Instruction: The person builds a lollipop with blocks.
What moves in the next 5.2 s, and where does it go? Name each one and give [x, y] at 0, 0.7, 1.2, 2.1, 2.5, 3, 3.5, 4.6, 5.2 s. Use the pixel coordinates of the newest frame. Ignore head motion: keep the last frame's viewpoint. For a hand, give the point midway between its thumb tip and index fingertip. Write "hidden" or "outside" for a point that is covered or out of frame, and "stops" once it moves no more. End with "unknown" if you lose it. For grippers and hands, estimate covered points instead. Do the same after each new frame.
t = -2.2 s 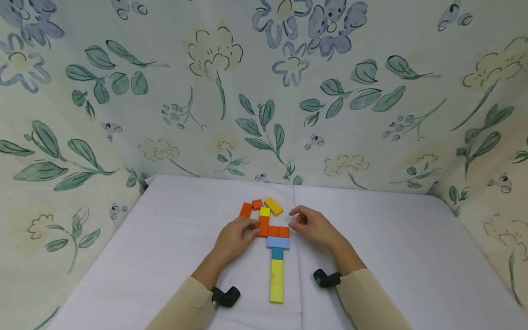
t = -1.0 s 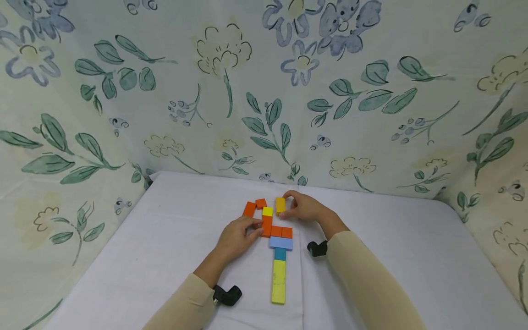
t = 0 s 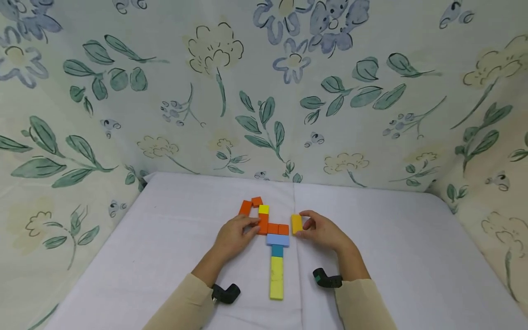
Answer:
small orange square block: [257, 201] [257, 201] [257, 201] [257, 201] [254, 202] [251, 200] [277, 210] [284, 219] [284, 219]
left hand: [264, 225] [264, 225] [264, 226] [261, 201] [257, 204] [254, 203] [280, 213] [285, 217] [265, 206]

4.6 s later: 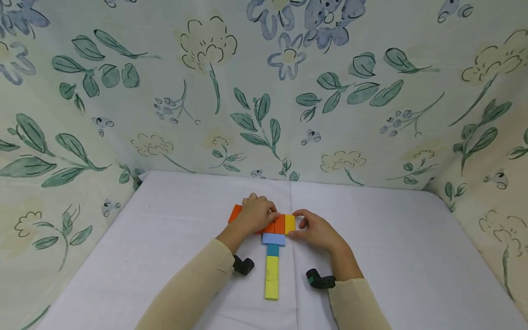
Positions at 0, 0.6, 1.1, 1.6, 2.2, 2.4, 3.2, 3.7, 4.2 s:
small yellow square block: hidden [261, 208] [261, 207] [258, 205] [254, 204] [256, 202] [271, 213] [270, 216] [269, 218]
left hand: [281, 215] [261, 205] [261, 204] [261, 205] [256, 205] [258, 203] [274, 215] [273, 217] [266, 214]

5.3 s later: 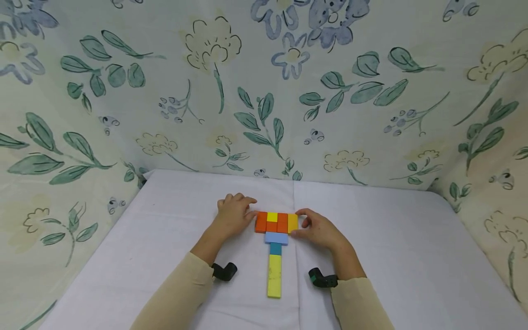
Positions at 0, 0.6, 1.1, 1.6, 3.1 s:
orange rectangular block: hidden [239, 212] [241, 213] [241, 209] [277, 209]
left hand: [260, 208] [240, 221] [236, 216] [237, 211] [273, 207]

